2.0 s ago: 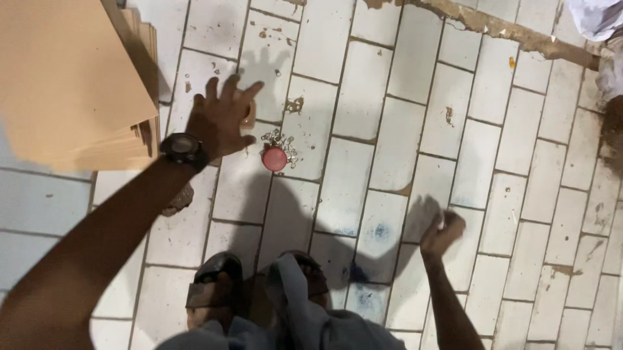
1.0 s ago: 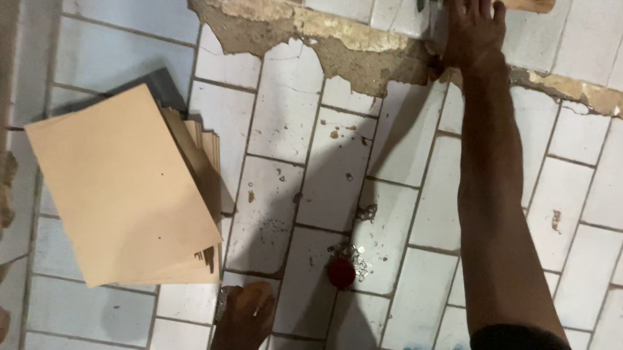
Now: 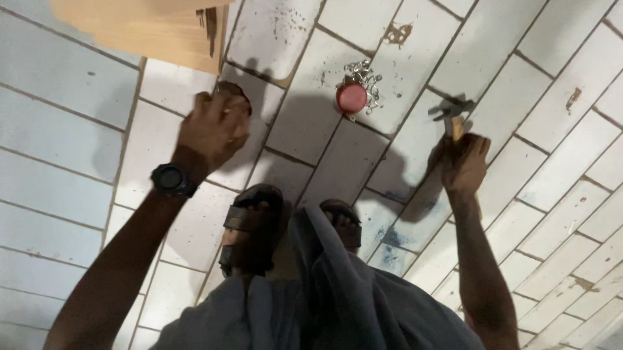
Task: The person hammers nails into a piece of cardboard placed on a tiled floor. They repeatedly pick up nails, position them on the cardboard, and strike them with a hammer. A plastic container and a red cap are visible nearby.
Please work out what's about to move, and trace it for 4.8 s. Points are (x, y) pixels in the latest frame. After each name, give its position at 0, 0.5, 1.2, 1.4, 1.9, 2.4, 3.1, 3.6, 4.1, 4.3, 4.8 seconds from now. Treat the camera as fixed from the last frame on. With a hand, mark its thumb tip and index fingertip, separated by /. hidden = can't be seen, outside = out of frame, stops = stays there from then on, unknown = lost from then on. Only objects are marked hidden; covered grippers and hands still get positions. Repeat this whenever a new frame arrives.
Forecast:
wooden-handled hammer: (460, 151) (448, 173) stops
translucent orange plastic jar: (222, 115) (175, 145) (168, 146) (168, 146) (168, 146) (168, 146) (168, 146) (189, 137) (319, 170) (298, 183) (296, 186)
red round cap: (351, 97) (351, 97) (439, 89) (439, 96) stops
pile of small metal hangers: (361, 80) (361, 80) (361, 80) (361, 80) (333, 121) (309, 152) stops
left hand: (244, 138)/(243, 106) (204, 160)/(163, 118) (249, 161)/(228, 138) (253, 164)/(237, 142) (254, 167)/(239, 145) (253, 171)/(238, 152) (165, 153)/(143, 141) (209, 142)/(190, 119) (259, 134)/(293, 123) (266, 139)/(300, 141) (267, 129)/(283, 148)
right hand: (449, 141)/(464, 139) (386, 129)/(415, 102) (422, 86)/(447, 63) (386, 81)/(413, 39) (307, 144)/(319, 102) (326, 85)/(341, 41) (331, 127)/(351, 84) (347, 140)/(359, 104) (310, 195)/(330, 149) (299, 196)/(298, 181) (302, 198)/(308, 182)

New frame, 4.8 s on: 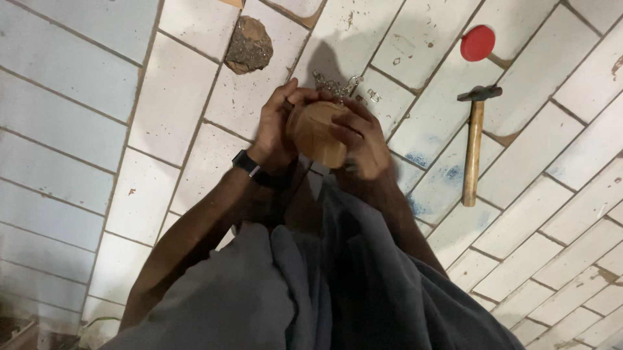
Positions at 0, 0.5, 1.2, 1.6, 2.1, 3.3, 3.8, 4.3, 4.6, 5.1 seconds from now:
translucent orange plastic jar: (320, 133) (355, 122) (414, 63) (411, 64) (411, 64) (411, 64) (411, 64) (411, 64) (410, 61) (483, 184)
pile of small metal hangers: (339, 87) (339, 87) (339, 87) (339, 87) (341, 93) (309, 79) (308, 82) stops
left hand: (291, 79)/(306, 100) (293, 76)/(325, 88) (291, 97)/(286, 116) (309, 77)/(315, 73) (329, 90)/(341, 78) (322, 105)/(332, 79) (324, 97)/(326, 85) (296, 74)/(296, 67) (305, 90)/(313, 83) (256, 89)/(262, 77)
right hand: (324, 150)/(334, 130) (345, 154)/(387, 107) (380, 68)/(428, 38) (389, 114)/(402, 105) (349, 119)/(352, 101) (333, 106)/(329, 91) (341, 119)/(341, 108) (347, 100)/(356, 86) (390, 80)/(441, 47) (463, 180)/(505, 188)

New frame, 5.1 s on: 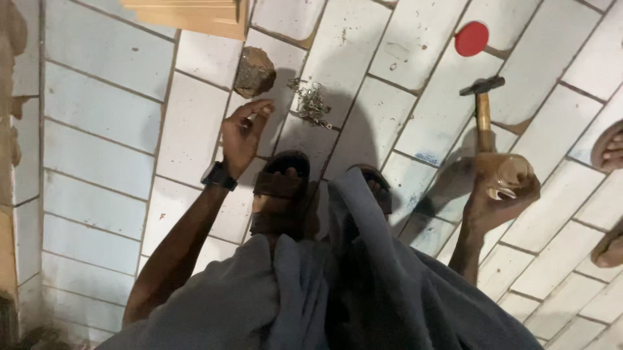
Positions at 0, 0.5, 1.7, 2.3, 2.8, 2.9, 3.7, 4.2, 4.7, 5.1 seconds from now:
translucent orange plastic jar: (502, 175) (517, 185) stops
single small metal hanger: hidden hidden hidden hidden (319, 81) (332, 67) (364, 137) (365, 140) (390, 139) (401, 146)
left hand: (266, 111)/(270, 99) (287, 126)/(293, 120) (280, 141)/(280, 133) (286, 130)/(287, 123) (284, 133)/(285, 123) (285, 132)/(287, 122) (354, 138)/(356, 127) (357, 144)/(361, 132) (335, 93)/(333, 59) (264, 10)/outside
right hand: (481, 173)/(528, 177) (381, 141)/(384, 141) (307, 90)/(309, 87) (307, 81)/(312, 81) (314, 67)/(310, 73) (345, 63)/(331, 61) (367, 142)/(376, 138) (364, 139)/(370, 137) (401, 135)/(406, 136) (417, 135)/(421, 133)

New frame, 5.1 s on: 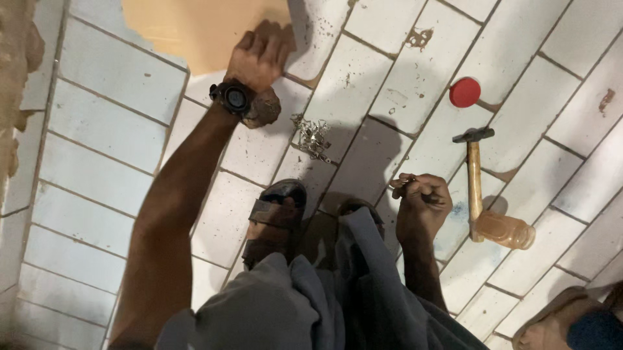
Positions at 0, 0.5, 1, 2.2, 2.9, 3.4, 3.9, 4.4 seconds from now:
tan cardboard sheet: (238, 24) (365, 118) (369, 120) (383, 138) (363, 132) (512, 133) (365, 121) (384, 98)
single small metal hanger: (398, 188) (393, 148) (458, 153) (378, 177) (373, 171) hidden hidden hidden
left hand: (277, 49)/(284, 37) (342, 204)/(351, 195) (332, 147)/(337, 139) (360, 176)/(355, 169) (349, 167)/(345, 167) (344, 85)/(354, 90) (366, 151)/(370, 135) (378, 145)/(377, 133)
right hand: (414, 179)/(418, 177) (388, 159)/(395, 154) (438, 153)/(446, 153) (386, 168)/(388, 172) (386, 171)/(381, 161) (511, 155)/(502, 145) (365, 153)/(354, 155) (388, 152)/(360, 151)

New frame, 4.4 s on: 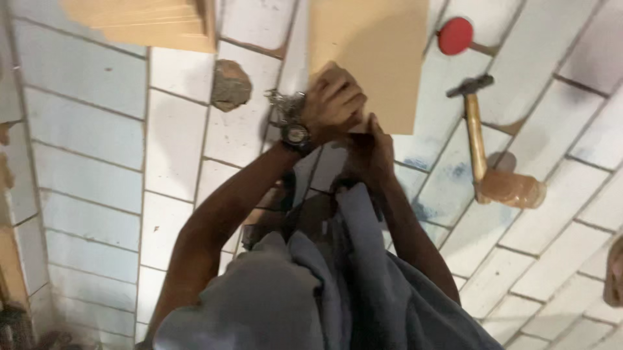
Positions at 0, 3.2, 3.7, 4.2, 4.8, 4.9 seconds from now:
tan cardboard sheet: (368, 53) (382, 62) stops
left hand: (366, 109)/(364, 95) (378, 128)/(378, 121) (375, 126)/(377, 117) (372, 126)/(375, 117) (372, 116)/(375, 109) (371, 117)/(375, 109)

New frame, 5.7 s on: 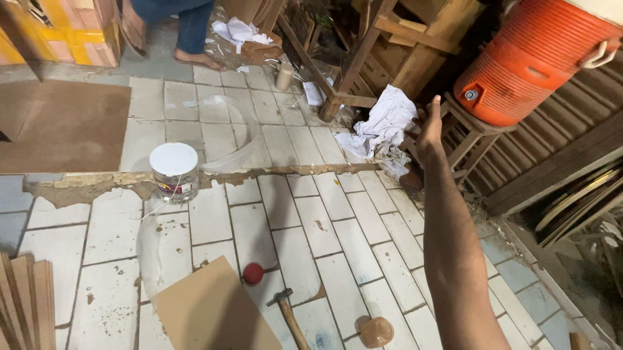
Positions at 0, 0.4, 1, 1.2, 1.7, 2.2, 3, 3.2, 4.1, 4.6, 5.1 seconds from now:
blue-handled hand tool: hidden hidden hidden hidden hidden hidden hidden hidden (336, 206) outside outside
left hand: outside/(242, 348) outside/(243, 347) outside/(242, 348) outside/(242, 347) outside/(243, 340) outside/(245, 346) outside/(237, 348) outside outside outside outside
right hand: (440, 90)/(429, 98) (440, 90)/(431, 97) (436, 91)/(427, 99) (437, 96)/(426, 103) (433, 101)/(422, 109) (429, 104)/(417, 112) (426, 108)/(414, 114) (429, 109)/(416, 116) (336, 223)/(341, 217) outside outside

